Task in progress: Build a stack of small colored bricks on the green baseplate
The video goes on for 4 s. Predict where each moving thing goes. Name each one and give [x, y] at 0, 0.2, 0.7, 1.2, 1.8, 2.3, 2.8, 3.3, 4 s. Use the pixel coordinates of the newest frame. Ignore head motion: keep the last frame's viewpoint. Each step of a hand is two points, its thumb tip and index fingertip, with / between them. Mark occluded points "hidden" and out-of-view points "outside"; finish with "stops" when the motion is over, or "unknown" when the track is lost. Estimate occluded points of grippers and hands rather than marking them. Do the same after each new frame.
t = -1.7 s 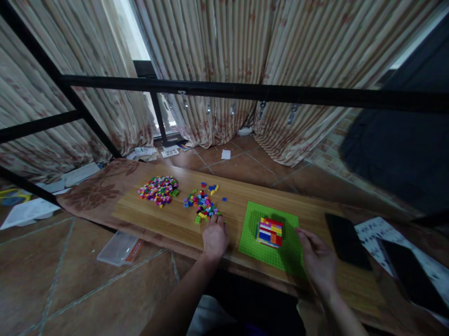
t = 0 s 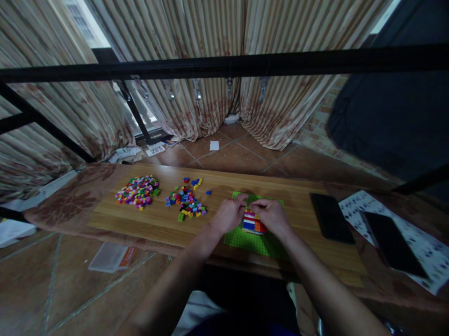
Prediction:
lime green brick: [181, 217] [181, 217] [181, 217] [181, 217] [180, 219] [189, 230] [242, 245] [232, 243] [180, 215]
left hand: [243, 209]/[250, 197] [243, 208]/[251, 198] [242, 208]/[250, 207] [211, 218]/[213, 211] [181, 225]/[180, 216] [184, 236]/[188, 232] [236, 250]/[243, 247] [228, 248]/[234, 243] [174, 221]/[178, 209]
right hand: [250, 205]/[247, 208] [251, 205]/[248, 208] [251, 207]/[247, 210] [282, 198]/[278, 199] [204, 232]/[200, 227] [199, 239]/[195, 232] [246, 250]/[240, 244] [236, 250]/[232, 243] [197, 206]/[199, 204]

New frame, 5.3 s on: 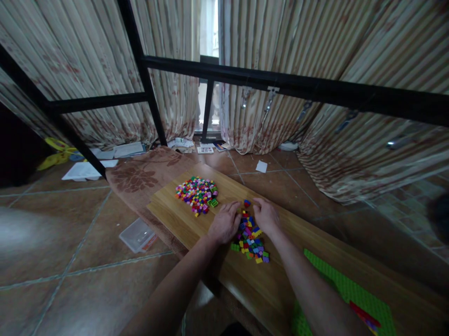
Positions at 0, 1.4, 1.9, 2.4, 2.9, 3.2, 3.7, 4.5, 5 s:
small blue brick: hidden outside outside outside outside outside outside [389, 330] [379, 323]
left hand: [241, 216]/[244, 205] outside outside outside outside outside outside [383, 319]/[363, 296] [377, 317]/[366, 311]
right hand: [256, 207]/[252, 201] outside outside outside outside outside outside outside/[380, 320] [397, 328]/[375, 310]

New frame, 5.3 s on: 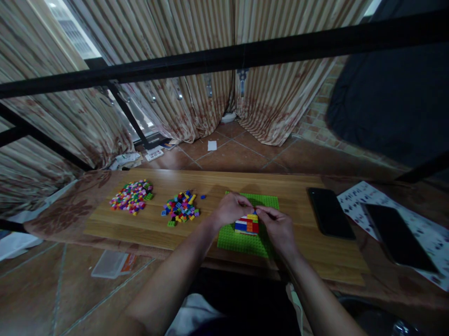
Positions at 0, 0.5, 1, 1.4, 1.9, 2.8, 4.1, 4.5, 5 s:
small red brick: hidden hidden [223, 234] [233, 233] [243, 230] [247, 210] [245, 211] hidden hidden
left hand: [253, 210]/[253, 211] [221, 190]/[228, 195] [202, 209]/[231, 212] [230, 229]/[232, 228] [244, 233]/[247, 243] [246, 209]/[249, 209] [195, 211]/[196, 206] [168, 232]/[170, 223] [168, 230]/[171, 224]
right hand: [257, 210]/[255, 208] [274, 209]/[271, 207] [228, 239]/[224, 230] [235, 237]/[230, 232] [246, 237]/[241, 231] [251, 213]/[249, 209] [287, 224]/[282, 221] [247, 264]/[244, 255] [197, 213]/[192, 208]

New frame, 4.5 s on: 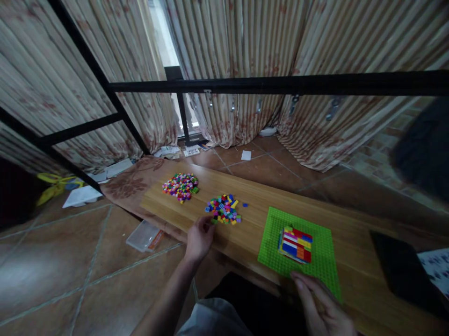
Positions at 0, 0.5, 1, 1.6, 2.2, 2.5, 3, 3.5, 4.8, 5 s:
lime green brick: [213, 221] [212, 221] [210, 221] [250, 230] [255, 230] [224, 227] [217, 222] stops
small yellow brick: hidden hidden hidden hidden hidden hidden hidden [242, 236] [338, 258] [333, 255]
left hand: [212, 227]/[214, 218] [211, 225]/[215, 220] [210, 226]/[213, 220] [251, 236]/[252, 224] [258, 236]/[258, 229] [225, 233]/[225, 225] [219, 228]/[220, 218] [240, 232]/[241, 239] [271, 233]/[268, 241] [279, 234]/[278, 237]
right hand: [298, 289]/[292, 278] [243, 217]/[237, 211] [240, 208]/[237, 209] [268, 261]/[261, 257] [303, 287]/[295, 279] [260, 261]/[252, 257] [233, 225]/[234, 224] [244, 241]/[240, 236] [342, 259]/[335, 256] [342, 256]/[338, 246]

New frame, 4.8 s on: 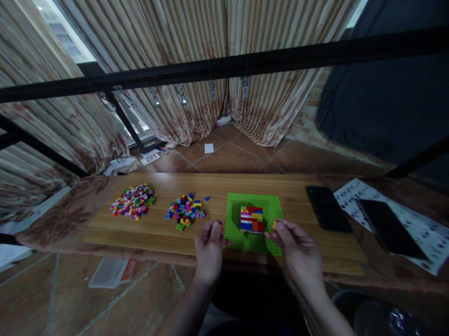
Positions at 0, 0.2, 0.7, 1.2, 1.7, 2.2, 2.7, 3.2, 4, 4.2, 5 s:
small yellow brick: [276, 225] [272, 223] [257, 224] [248, 229] [244, 212] [246, 210] [248, 211] [247, 210] hidden hidden hidden
small purple brick: hidden hidden hidden hidden hidden hidden hidden hidden [225, 241] [227, 242] [238, 232]
small orange brick: hidden [227, 229] [225, 232] hidden hidden hidden hidden hidden [221, 249] [221, 247] hidden
left hand: [222, 223]/[222, 231] [229, 222]/[230, 225] [231, 221]/[235, 226] [249, 225]/[248, 236] [234, 210]/[237, 213] [245, 211]/[248, 210] [246, 211]/[247, 209] [246, 211]/[247, 210] [200, 222]/[227, 225] [201, 222]/[228, 225] [240, 231]/[239, 240]
right hand: [277, 225]/[275, 223] [277, 222]/[276, 214] [256, 228]/[258, 225] [251, 234]/[248, 227] [250, 214]/[246, 212] [250, 215]/[247, 211] [251, 209]/[248, 208] [250, 209]/[244, 210] [230, 246]/[223, 238] [230, 247]/[222, 242] [241, 235]/[237, 232]

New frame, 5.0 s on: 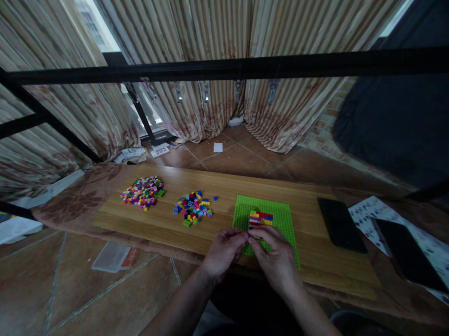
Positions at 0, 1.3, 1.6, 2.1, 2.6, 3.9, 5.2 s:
small yellow brick: hidden hidden hidden hidden hidden [201, 217] outside
left hand: [250, 234]/[248, 243] [256, 214]/[257, 212] [256, 214]/[257, 212] [226, 219]/[235, 223] [184, 231]/[187, 217] [204, 221]/[208, 219] outside
right hand: [251, 238]/[247, 234] [259, 210]/[255, 211] [258, 211]/[254, 211] [290, 234]/[281, 228] [219, 222]/[212, 219] [205, 221]/[203, 218] outside/[236, 335]

